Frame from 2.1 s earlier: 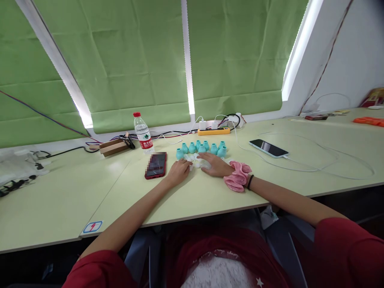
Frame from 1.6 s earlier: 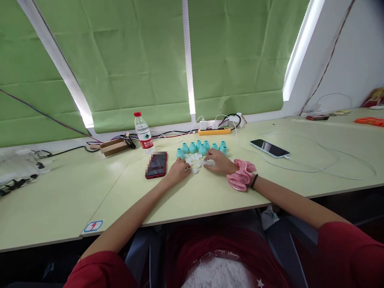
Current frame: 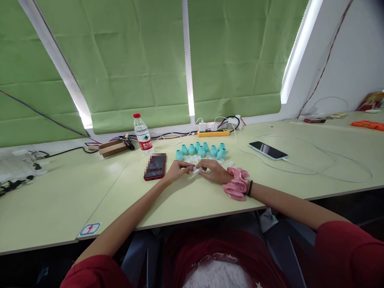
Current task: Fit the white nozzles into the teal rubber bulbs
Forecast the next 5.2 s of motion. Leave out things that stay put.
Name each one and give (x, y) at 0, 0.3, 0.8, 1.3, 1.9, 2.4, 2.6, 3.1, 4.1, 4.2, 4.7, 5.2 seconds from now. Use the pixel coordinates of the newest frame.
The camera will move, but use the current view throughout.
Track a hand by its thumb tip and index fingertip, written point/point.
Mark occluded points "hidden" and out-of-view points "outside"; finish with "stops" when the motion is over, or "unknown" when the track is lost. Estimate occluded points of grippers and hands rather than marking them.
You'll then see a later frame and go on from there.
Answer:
teal rubber bulb: (221, 154) (221, 154) (221, 154) (221, 154) (221, 154) (221, 154) (221, 154) (217, 152) (207, 168) (207, 169) (209, 169) (212, 170)
white plastic nozzle: (197, 170) (197, 170) (197, 170) (197, 169) (196, 168) (195, 164) (195, 165) (195, 162) (199, 168) (199, 169) (201, 170) (202, 171)
left hand: (193, 169)/(196, 166) (193, 169)/(195, 167) (196, 173)/(197, 168) (199, 172)/(197, 165) (198, 172)/(196, 168) (195, 168)/(194, 162) (194, 168)/(193, 163) (195, 164)/(195, 159) (199, 170)/(200, 167) (200, 171)/(200, 168) (201, 173)/(204, 167) (204, 176)/(207, 167)
right hand: (200, 172)/(197, 170) (200, 173)/(198, 169) (199, 173)/(199, 170) (200, 170)/(200, 169) (200, 170)/(200, 170) (206, 164)/(204, 152) (218, 150)/(225, 143) (214, 157)/(216, 152) (206, 172)/(205, 169) (206, 174)/(205, 171) (207, 176)/(206, 174) (207, 177)/(206, 178)

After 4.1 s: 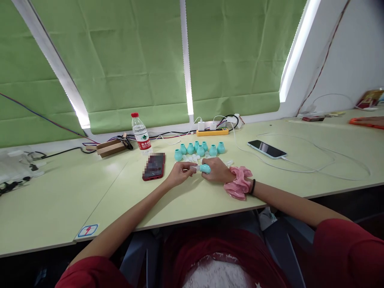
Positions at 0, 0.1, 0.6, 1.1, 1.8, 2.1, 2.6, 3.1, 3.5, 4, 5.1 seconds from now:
teal rubber bulb: (206, 168) (206, 169) (208, 168) (210, 169) (209, 163) (208, 165) (207, 167) (206, 168) (208, 166) (228, 147) (229, 151)
white plastic nozzle: (198, 168) (197, 169) (199, 170) (201, 171) (200, 162) (199, 164) (198, 165) (198, 167) (199, 165) (225, 139) (230, 145)
translucent nozzle cap: hidden hidden hidden hidden hidden (188, 161) (193, 162) (195, 164) (197, 164) (223, 135) (230, 141)
left hand: (198, 170)/(199, 167) (199, 171)/(199, 167) (199, 173)/(203, 167) (202, 176)/(206, 167) (192, 171)/(195, 167) (188, 163)/(187, 159) (192, 163)/(191, 162) (192, 165)/(194, 165) (194, 164)/(196, 162) (188, 169)/(189, 163) (186, 170)/(187, 170)
right hand: (205, 172)/(203, 168) (205, 173)/(204, 171) (206, 176)/(205, 174) (205, 177)/(204, 178) (201, 164)/(201, 165) (200, 168)/(199, 165) (199, 169)/(199, 168) (198, 171)/(200, 172) (198, 167)/(200, 168) (223, 142)/(226, 141) (209, 169)/(205, 164)

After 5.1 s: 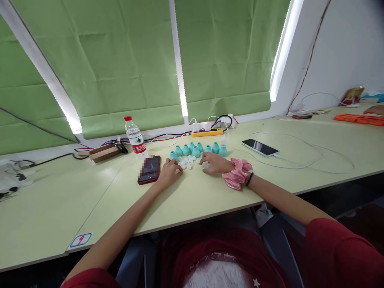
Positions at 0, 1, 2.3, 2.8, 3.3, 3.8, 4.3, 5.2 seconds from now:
teal rubber bulb: (208, 150) (208, 150) (208, 150) (208, 150) (208, 150) (208, 150) (208, 151) (200, 170)
white plastic nozzle: hidden (192, 171) (192, 169) (192, 169) (190, 170) (187, 168) (186, 166) (190, 171)
left hand: (182, 172)/(183, 172) (187, 169)/(189, 169) (189, 173)/(193, 169) (187, 175)/(193, 172) (192, 175)/(192, 166) (191, 172)/(191, 170) (190, 169)/(189, 167) (192, 175)/(191, 167)
right hand: (204, 170)/(201, 165) (198, 175)/(194, 172) (195, 173)/(192, 169) (195, 173)/(192, 168) (194, 172)/(191, 167) (196, 163)/(193, 151) (202, 149)/(205, 147) (198, 173)/(198, 172)

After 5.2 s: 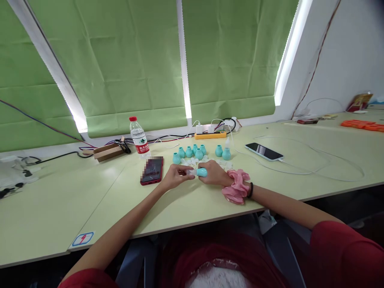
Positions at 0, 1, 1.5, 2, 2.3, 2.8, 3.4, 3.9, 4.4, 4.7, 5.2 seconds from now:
teal rubber bulb: (203, 172) (205, 165) (207, 162) (205, 168) (204, 169) (204, 170) (205, 172) (212, 179) (242, 152) (242, 157) (243, 157)
white plastic nozzle: (193, 173) (196, 163) (199, 159) (196, 167) (196, 168) (196, 169) (199, 168) (203, 170) (244, 145) (244, 149) (244, 149)
translucent nozzle cap: hidden hidden hidden (187, 163) (190, 165) (192, 167) (195, 164) (200, 168) (245, 139) (245, 144) (245, 144)
left hand: (195, 178)/(194, 170) (176, 170)/(182, 165) (183, 167)/(186, 164) (187, 168)/(186, 161) (191, 168)/(191, 162) (190, 169)/(190, 164) (197, 168)/(196, 162) (195, 168)/(197, 161) (186, 174)/(184, 173) (188, 174)/(193, 171) (192, 169)/(195, 163)
right hand: (201, 175)/(201, 174) (198, 169)/(199, 168) (199, 165)/(201, 163) (199, 172)/(200, 172) (199, 173)/(200, 173) (198, 175)/(202, 176) (195, 178)/(200, 178) (198, 176)/(202, 179) (237, 146)/(245, 150) (235, 154)/(244, 156) (223, 146)/(224, 140)

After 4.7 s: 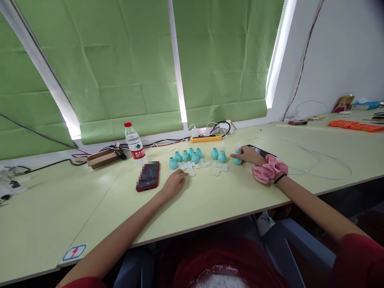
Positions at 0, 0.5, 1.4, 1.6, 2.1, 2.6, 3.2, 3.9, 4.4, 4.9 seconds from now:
white plastic nozzle: hidden hidden hidden hidden hidden hidden (204, 162) (194, 167) stops
left hand: (184, 178)/(189, 175) (188, 173)/(191, 166) (187, 171)/(188, 171) (185, 174)/(191, 174) (185, 173)/(189, 171) (188, 173)/(192, 174) (190, 172)/(191, 168) (188, 168)/(188, 162) (191, 169)/(190, 162) (189, 169)/(192, 156)
right hand: (230, 156)/(239, 158) (217, 149)/(218, 144) (191, 171)/(191, 168) (194, 167)/(193, 165) (195, 169)/(193, 168) (203, 159)/(197, 158) (205, 163)/(202, 162) (194, 172)/(193, 165) (193, 171)/(194, 166) (194, 166)/(196, 164)

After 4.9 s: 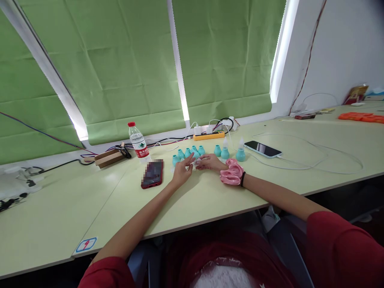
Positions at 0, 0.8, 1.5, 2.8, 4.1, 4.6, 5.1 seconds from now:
teal rubber bulb: (175, 160) (175, 160) (175, 160) (175, 160) (183, 161) (185, 164) (188, 164)
left hand: (193, 166)/(195, 153) (193, 162)/(191, 157) (196, 163)/(198, 162) (198, 167)/(195, 159) (189, 163)/(189, 157) (192, 168)/(190, 162) (194, 165)/(192, 159)
right hand: (197, 163)/(199, 160) (196, 166)/(198, 162) (215, 170)/(214, 169) (196, 170)/(192, 167) (196, 159)/(198, 156) (195, 164)/(194, 165) (196, 156)/(192, 158)

